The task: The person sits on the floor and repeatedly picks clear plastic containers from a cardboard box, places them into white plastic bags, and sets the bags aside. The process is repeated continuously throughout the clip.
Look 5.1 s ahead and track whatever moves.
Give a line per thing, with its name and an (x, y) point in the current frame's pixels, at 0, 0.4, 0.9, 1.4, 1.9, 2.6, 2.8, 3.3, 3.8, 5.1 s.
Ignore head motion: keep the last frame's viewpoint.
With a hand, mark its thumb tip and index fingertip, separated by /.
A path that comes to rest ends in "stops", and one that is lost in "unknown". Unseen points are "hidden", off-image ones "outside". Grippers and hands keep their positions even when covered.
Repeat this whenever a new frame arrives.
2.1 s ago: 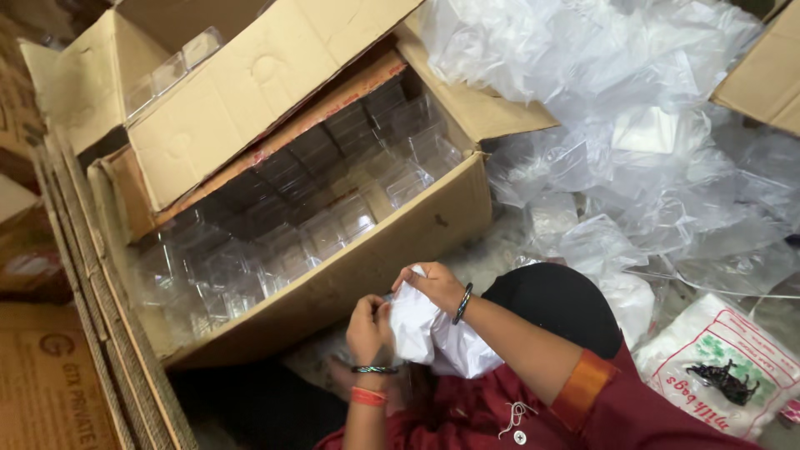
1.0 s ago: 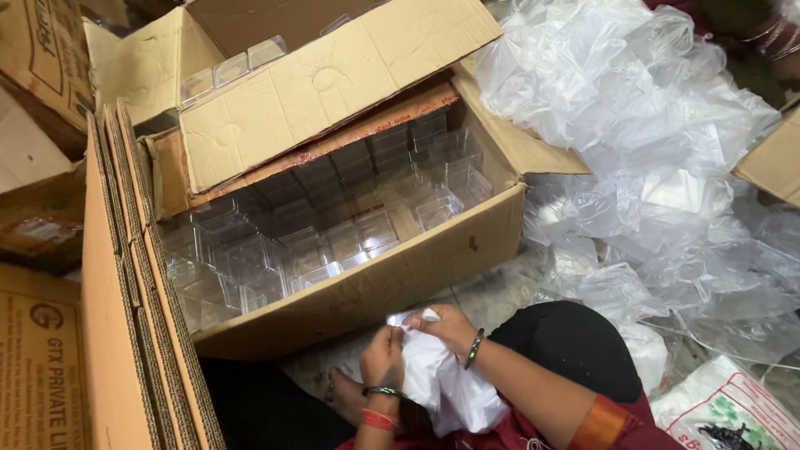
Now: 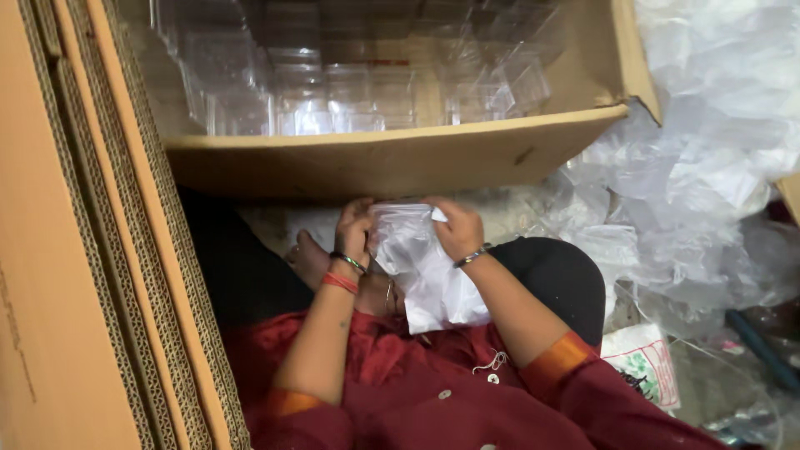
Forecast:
bunch of white plastic bags: (431, 278) (431, 294) (417, 283) (404, 265) (399, 268) (401, 273) (407, 282) (409, 274) (411, 271) (408, 283)
translucent plastic bag: hidden hidden hidden hidden hidden (357, 221) (372, 218) (385, 225) (382, 226) (657, 4)
left hand: (370, 217)/(367, 198) (371, 211)/(370, 202) (441, 222)/(444, 232) (549, 99)/(558, 76) (359, 199)/(359, 202) (307, 179)/(320, 188) (341, 195)/(343, 191) (358, 210)/(360, 202) (356, 207)/(363, 201) (613, 29)/outside
right hand: (436, 217)/(425, 198) (428, 225)/(420, 211) (402, 204)/(393, 205) (405, 179)/(401, 174) (388, 205)/(383, 192) (399, 207)/(393, 222) (406, 196)/(401, 205) (409, 213)/(406, 199) (406, 209)/(403, 195) (394, 220)/(391, 215)

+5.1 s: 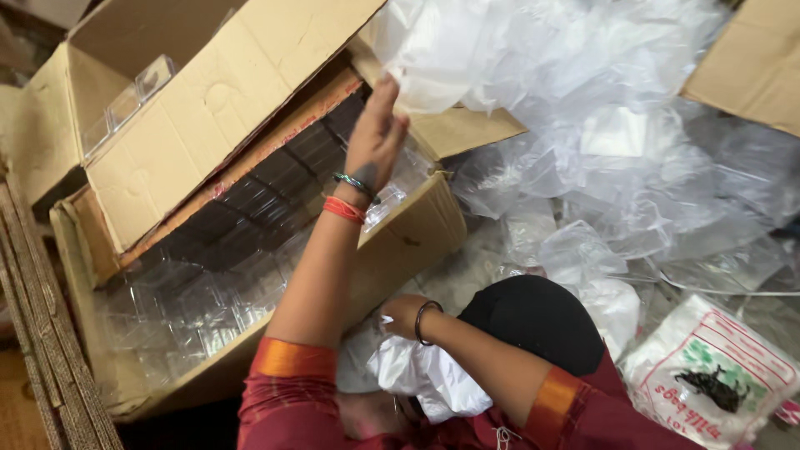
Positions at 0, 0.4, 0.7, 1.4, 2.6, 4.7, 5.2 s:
bunch of white plastic bags: (428, 378) (428, 390) (418, 389) (429, 386) (461, 368) (448, 379) (428, 358)
clear plastic container: hidden (385, 141) (385, 141) (406, 167) (368, 381) (371, 341) (371, 341)
translucent plastic bag: (431, 69) (427, 100) stops
left hand: (407, 112)/(396, 73) (372, 134)/(360, 146) (390, 145)/(390, 160) (411, 153)/(404, 160) (352, 370)/(363, 359) outside (405, 407)/(426, 419)
right hand: (384, 328)/(384, 323) (383, 347)/(384, 338) (383, 356)/(380, 345) (389, 351)/(384, 334) (434, 312)/(431, 309) (425, 326)/(425, 325) (424, 328)/(425, 321)

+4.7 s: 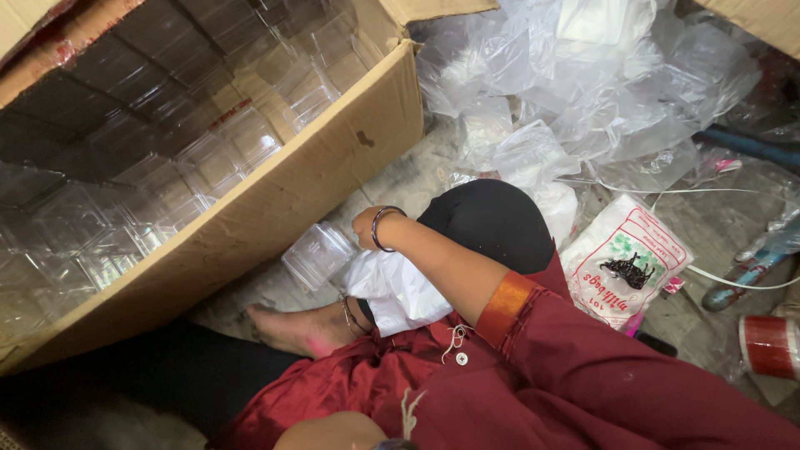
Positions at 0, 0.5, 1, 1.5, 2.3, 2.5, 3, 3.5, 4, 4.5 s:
bunch of white plastic bags: (394, 288) (372, 270) (385, 283) (384, 302) (390, 300) (392, 299) (395, 300) (391, 300) (393, 303) (405, 287)
clear plastic container: hidden hidden hidden (318, 69) (273, 72) (295, 88) (380, 123) (382, 126) (379, 118) (243, 84)
left hand: outside (396, 306)/(422, 315) (230, 2)/(256, 22) (315, 87)/(307, 85) (261, 74)/(250, 66) (274, 83)/(263, 69) (374, 110)/(362, 108) (374, 109)/(352, 127) (374, 111)/(357, 93) (135, 156)/(85, 69)
right hand: (369, 239)/(369, 238) (367, 241)/(368, 235) (338, 242)/(325, 229) (344, 265)/(334, 250) (354, 262)/(337, 244) (358, 260)/(339, 242) (360, 266)/(343, 247) (359, 267)/(340, 246) (361, 269)/(347, 250) (368, 243)/(357, 228)

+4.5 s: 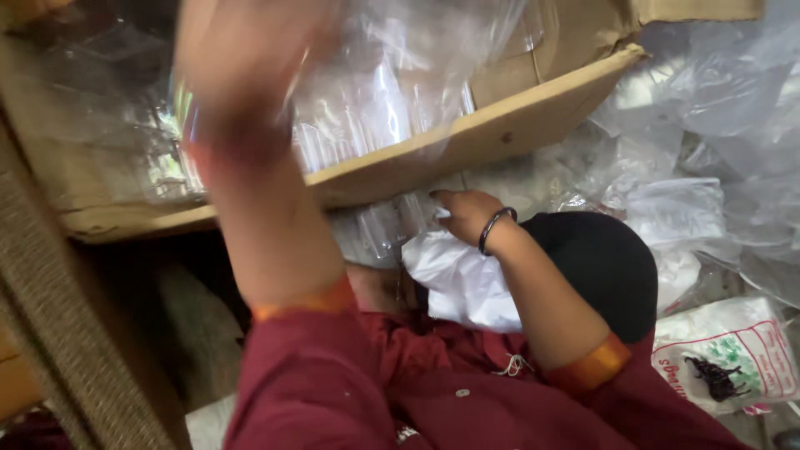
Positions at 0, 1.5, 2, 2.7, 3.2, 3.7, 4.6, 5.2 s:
bunch of white plastic bags: (460, 281) (460, 306) (459, 306) (459, 308) (462, 308) (469, 284) (462, 256) (442, 304)
clear plastic container: (419, 63) (375, 231) (375, 231) (375, 231) (375, 231) (375, 231) hidden hidden
clear plastic container: hidden (293, 180) (309, 169) (326, 173) (356, 157) (318, 45) (363, 239) (355, 243)
left hand: (272, 122)/outside (294, 177)/(306, 142) (335, 168)/(336, 130) (325, 165)/(323, 139) (353, 152)/(355, 112) (296, 78)/outside (395, 288)/(317, 249) (423, 251)/(414, 243)
right hand: (441, 223)/(435, 201) (440, 253)/(425, 217) (443, 257)/(427, 216) (441, 259)/(428, 215) (442, 255)/(430, 216) (442, 234)/(434, 201) (464, 214)/(460, 197) (452, 262)/(439, 247)

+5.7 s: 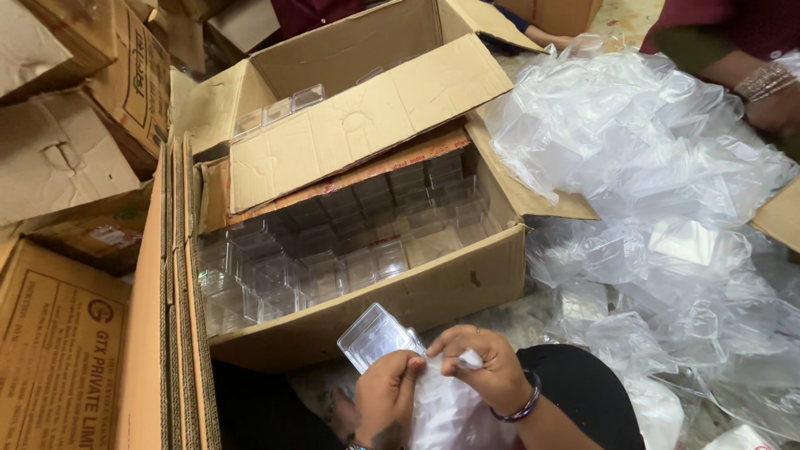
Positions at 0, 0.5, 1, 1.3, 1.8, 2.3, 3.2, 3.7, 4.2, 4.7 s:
bunch of white plastic bags: (448, 406) (460, 424) (415, 371) (436, 406) (416, 397) outside (469, 439) outside outside (475, 418)
translucent plastic bag: hidden (409, 361) (380, 342) (392, 356) (378, 367) (405, 414) hidden hidden hidden hidden
translucent plastic bag: hidden hidden hidden hidden hidden hidden hidden hidden (452, 416) (432, 385)
left hand: (419, 359)/(419, 361) (336, 364)/(344, 362) (344, 337)/(341, 321) (359, 332)/(356, 316) (349, 341)/(352, 331) (355, 393)/(329, 380) (459, 396)/(446, 381) (430, 380)/(432, 389) (420, 375)/(431, 388) (387, 362)/(381, 361)
right hand: (446, 370)/(450, 371) (441, 356)/(432, 338) (398, 330)/(388, 302) (422, 334)/(413, 323) (418, 350)/(412, 338) (460, 428)/(449, 412) (474, 372)/(473, 366) (478, 382)/(475, 389) (473, 376)/(462, 376) (449, 340)/(455, 335)

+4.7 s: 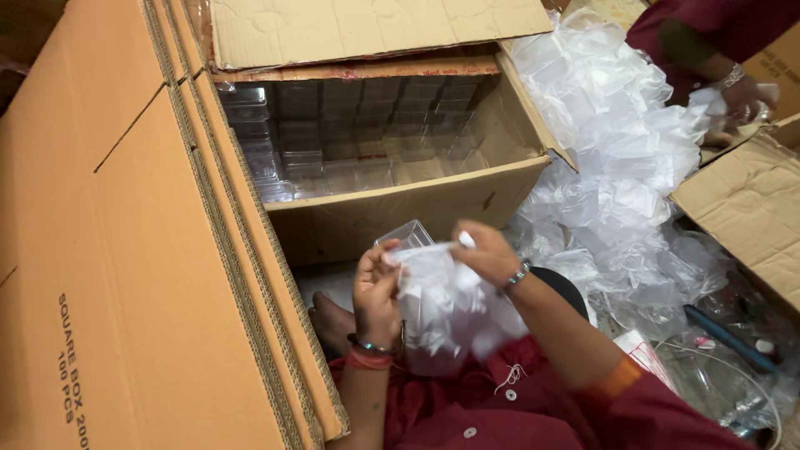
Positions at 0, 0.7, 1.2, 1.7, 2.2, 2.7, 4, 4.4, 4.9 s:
bunch of white plastic bags: (465, 319) (435, 309) (436, 331) (451, 334) (487, 348) (554, 222) (446, 349) (432, 343) (429, 318)
clear plastic container: (406, 245) (406, 245) (406, 245) (406, 245) (412, 277) (414, 273) (397, 273) stops
translucent plastic bag: (431, 290) (414, 273) (420, 280) (412, 290) (461, 261) (540, 220) hidden hidden hidden
left hand: (389, 267)/(387, 264) (380, 265)/(369, 239) (389, 263)/(383, 242) (380, 258)/(378, 247) (401, 282)/(383, 260) (427, 291)/(401, 255) (423, 291)/(419, 296) (354, 276)/(358, 272) (368, 275)/(360, 252)
right hand: (450, 253)/(454, 250) (441, 247)/(426, 221) (454, 260)/(439, 236) (435, 258)/(428, 257) (503, 271)/(485, 273) (565, 195)/(569, 189) (443, 293)/(440, 298) (422, 286)/(426, 291) (423, 265)/(420, 251)

